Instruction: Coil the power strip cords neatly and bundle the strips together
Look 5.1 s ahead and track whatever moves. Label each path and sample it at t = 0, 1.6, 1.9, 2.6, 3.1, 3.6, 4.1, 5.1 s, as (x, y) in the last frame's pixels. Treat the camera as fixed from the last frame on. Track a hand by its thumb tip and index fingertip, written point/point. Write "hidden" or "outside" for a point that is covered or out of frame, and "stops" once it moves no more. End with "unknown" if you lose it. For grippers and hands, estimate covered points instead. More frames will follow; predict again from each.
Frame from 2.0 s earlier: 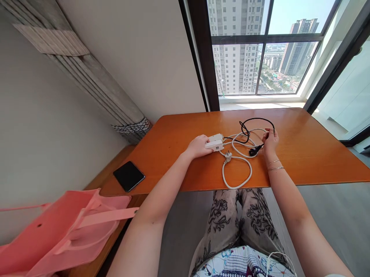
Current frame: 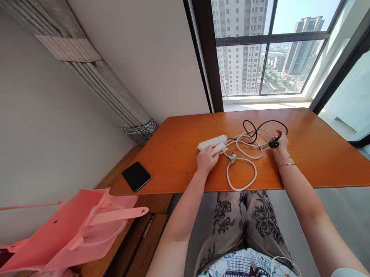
yellow power strip with black cord: (212, 142) (224, 140) (226, 140) (237, 136) (240, 136) (243, 118) (204, 121) (181, 140)
left hand: (217, 152)/(216, 147) (219, 153)/(218, 148) (228, 149)/(230, 141) (230, 141)/(230, 140) (237, 139)/(241, 131) (241, 122)/(240, 120) (196, 113)/(204, 117) (173, 137)/(177, 136)
right hand: (285, 128)/(278, 131) (278, 122)/(270, 128) (276, 123)/(268, 130) (298, 120)/(287, 129) (294, 121)/(289, 132) (289, 120)/(284, 124) (263, 130)/(265, 135) (283, 129)/(286, 131)

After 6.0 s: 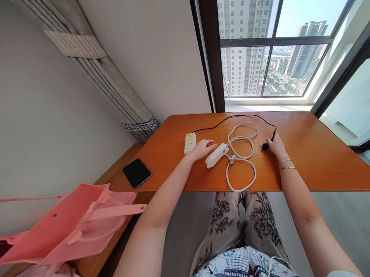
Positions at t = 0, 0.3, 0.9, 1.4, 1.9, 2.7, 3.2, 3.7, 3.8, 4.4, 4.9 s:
yellow power strip with black cord: (190, 143) (190, 144) (190, 144) (194, 144) (227, 145) (236, 178) (222, 158) (208, 154) (205, 155) (199, 155) (201, 160)
white power strip with white cord: (217, 155) (226, 154) (235, 149) stops
left hand: (215, 145)/(213, 142) (229, 155)/(232, 152) (215, 142)/(213, 135) (198, 143)/(192, 142) (233, 149)/(230, 131) (240, 156)/(254, 154) (213, 138)/(226, 120) (218, 140)/(217, 138) (217, 138)/(215, 139) (217, 142)/(218, 143) (222, 155)/(219, 157)
right hand: (267, 139)/(271, 133) (269, 132)/(273, 122) (255, 137)/(259, 138) (258, 141)/(264, 137) (254, 139)/(256, 128) (247, 143)/(243, 142) (251, 137)/(251, 140) (264, 130)/(263, 138) (266, 131)/(264, 136) (269, 131)/(271, 131) (262, 134)/(266, 136)

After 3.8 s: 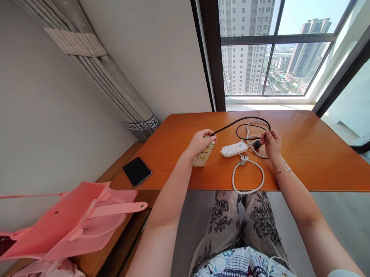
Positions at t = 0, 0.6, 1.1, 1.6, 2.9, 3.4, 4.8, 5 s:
yellow power strip with black cord: (204, 154) (199, 154) (200, 159) (198, 158) (200, 157) (200, 158) (205, 154) (209, 155)
left hand: (216, 137)/(214, 138) (217, 142)/(218, 142) (222, 154)/(219, 157) (231, 146)/(231, 138) (247, 162)/(249, 163) (243, 164)/(246, 164) (222, 125)/(218, 133) (225, 119)/(219, 128)
right hand: (266, 131)/(264, 136) (269, 130)/(271, 130) (262, 133)/(267, 135) (256, 138)/(260, 135) (277, 132)/(271, 133) (261, 137)/(259, 134) (262, 134)/(259, 132) (264, 131)/(261, 131)

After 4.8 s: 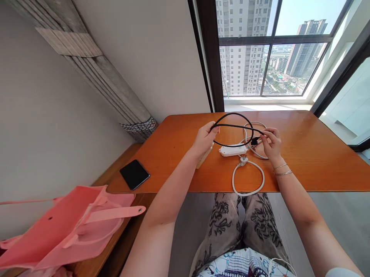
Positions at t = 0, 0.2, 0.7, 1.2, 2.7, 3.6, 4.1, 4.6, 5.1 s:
yellow power strip with black cord: (204, 156) (208, 156) (221, 165) (221, 163) (219, 164) (199, 155) (195, 158) (219, 164) (227, 150)
left hand: (221, 126)/(217, 134) (225, 120)/(218, 129) (223, 117)/(218, 129) (227, 118)/(225, 129) (234, 125)/(227, 130) (194, 123)/(193, 126) (196, 117)/(194, 127) (208, 109)/(216, 122) (216, 112)/(220, 106)
right hand: (261, 135)/(259, 133) (263, 132)/(260, 131) (254, 132)/(251, 129) (259, 128)/(252, 143) (261, 119)/(257, 126) unknown

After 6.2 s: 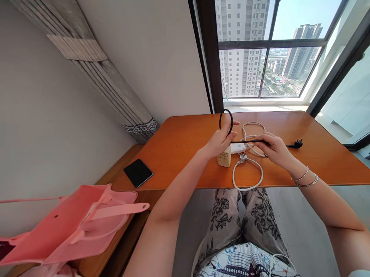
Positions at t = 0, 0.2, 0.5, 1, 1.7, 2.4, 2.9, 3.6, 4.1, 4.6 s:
yellow power strip with black cord: (224, 156) (225, 159) (225, 162) (231, 175) (237, 163) (227, 155) (229, 164) (228, 180) (237, 173) (232, 168)
left hand: (239, 131)/(239, 125) (238, 138)/(243, 137) (232, 126)/(233, 138) (227, 122)/(226, 133) (211, 113)/(218, 124) (224, 122)/(223, 122) (236, 128)/(235, 135) (229, 125)/(226, 137) (224, 120)/(223, 135) (229, 125)/(224, 138)
right hand: (254, 143)/(251, 146) (250, 130)/(245, 118) (239, 126)/(238, 128) (243, 125)/(238, 128) (242, 141)/(240, 136) (251, 147)/(247, 144) (233, 139)/(230, 132) (246, 125)/(246, 134) (241, 133)/(237, 134) (249, 140)/(248, 138)

